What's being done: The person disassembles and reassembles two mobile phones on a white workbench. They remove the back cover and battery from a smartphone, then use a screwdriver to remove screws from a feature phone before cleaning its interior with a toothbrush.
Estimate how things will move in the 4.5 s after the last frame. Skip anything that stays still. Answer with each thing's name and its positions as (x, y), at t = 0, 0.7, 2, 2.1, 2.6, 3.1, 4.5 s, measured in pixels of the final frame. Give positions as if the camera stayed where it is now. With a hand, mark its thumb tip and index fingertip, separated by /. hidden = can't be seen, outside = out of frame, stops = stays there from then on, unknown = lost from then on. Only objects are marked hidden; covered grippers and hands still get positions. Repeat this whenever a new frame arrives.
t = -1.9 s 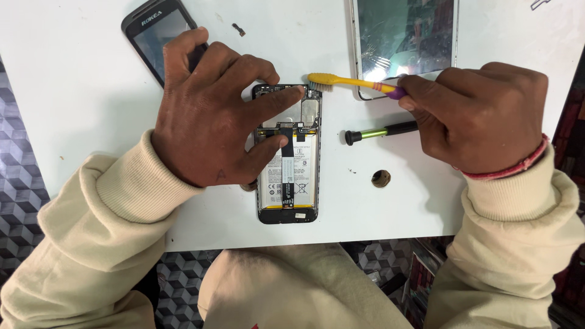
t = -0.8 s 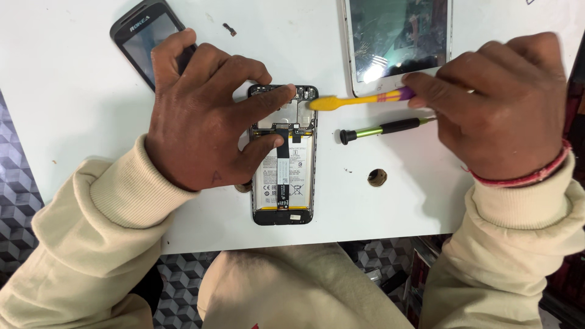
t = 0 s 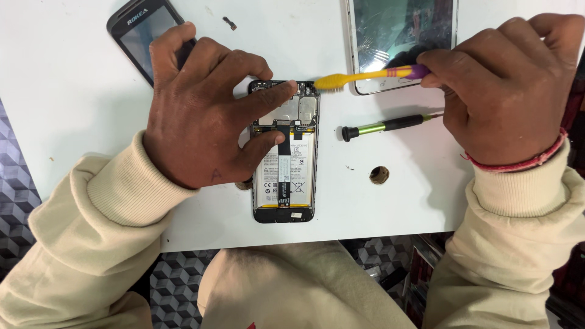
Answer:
yellow and purple toothbrush: (409, 71) (405, 71) (353, 104) (344, 107) (348, 100) (387, 53) (352, 87)
left hand: (273, 136)/(282, 95) (273, 136)/(280, 97) (276, 142)/(281, 95) (276, 143)/(281, 96) (277, 141)/(279, 65) (276, 139)/(277, 93) (279, 142)/(283, 75)
right hand: (444, 88)/(439, 74) (450, 85)/(443, 73) (369, 107)/(368, 92) (363, 115)/(363, 97) (372, 101)/(369, 86) (410, 82)/(413, 59) (356, 92)/(368, 76)

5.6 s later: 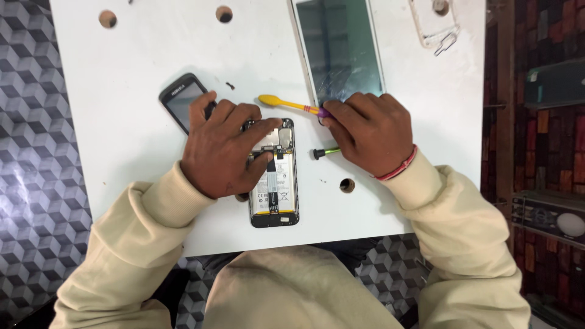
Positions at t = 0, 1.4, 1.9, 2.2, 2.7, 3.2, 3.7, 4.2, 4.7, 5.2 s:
yellow and purple toothbrush: (317, 111) (320, 111) (322, 104) (323, 104) (320, 78) (322, 83) (317, 94) (316, 98) (322, 103) (322, 103)
opened smartphone with exposed battery: (272, 173) (278, 173) (277, 145) (278, 131) (277, 135) (275, 144) (279, 168) (277, 170) (279, 170) (262, 133)
left hand: (267, 157)/(276, 122) (277, 150)/(271, 123) (271, 123)/(258, 98) (271, 109)/(254, 82) (288, 151)/(254, 89) (282, 160)/(266, 98) (287, 177)/(268, 117) (278, 153)/(267, 118) (265, 136)/(259, 118) (267, 131)/(253, 109)
right hand: (324, 119)/(327, 106) (343, 119)/(334, 103) (338, 125)/(331, 110) (343, 128)/(330, 112) (341, 107)/(327, 85) (343, 112)/(327, 93) (345, 120)/(324, 87) (340, 120)/(324, 93) (299, 171)/(297, 148) (290, 177)/(276, 173)

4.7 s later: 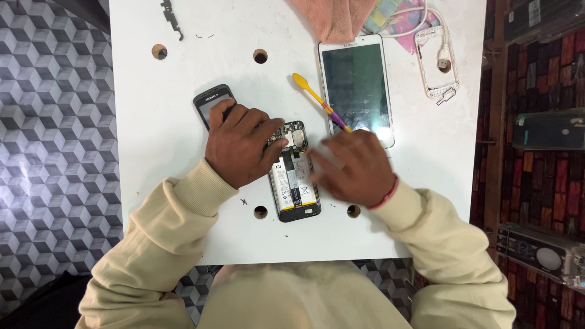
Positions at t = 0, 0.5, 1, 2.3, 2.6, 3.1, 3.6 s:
yellow and purple toothbrush: (333, 115) (333, 115) (339, 118) (427, 77) stops
opened smartphone with exposed battery: (292, 171) (281, 136) (277, 106) (256, 92) stops
green and black screwdriver: (342, 169) (342, 169) (342, 169) (339, 185) (394, 129) (385, 114) (397, 121)
white Samsung tablet: (356, 93) (356, 93) (356, 93) (356, 93) (356, 93) (354, 90) (343, 94)
left hand: (283, 140)/(279, 125) (285, 135)/(276, 116) (287, 151)/(292, 129) (303, 159)/(305, 151) (311, 171)/(319, 157) (354, 151)/(343, 100) (329, 129)/(298, 78)
right hand: (310, 172)/(311, 150) (301, 177)/(290, 171) (354, 135)/(347, 115) (345, 190)/(351, 180) (388, 127)/(388, 126) (378, 115)/(386, 109) (410, 106)/(391, 104)

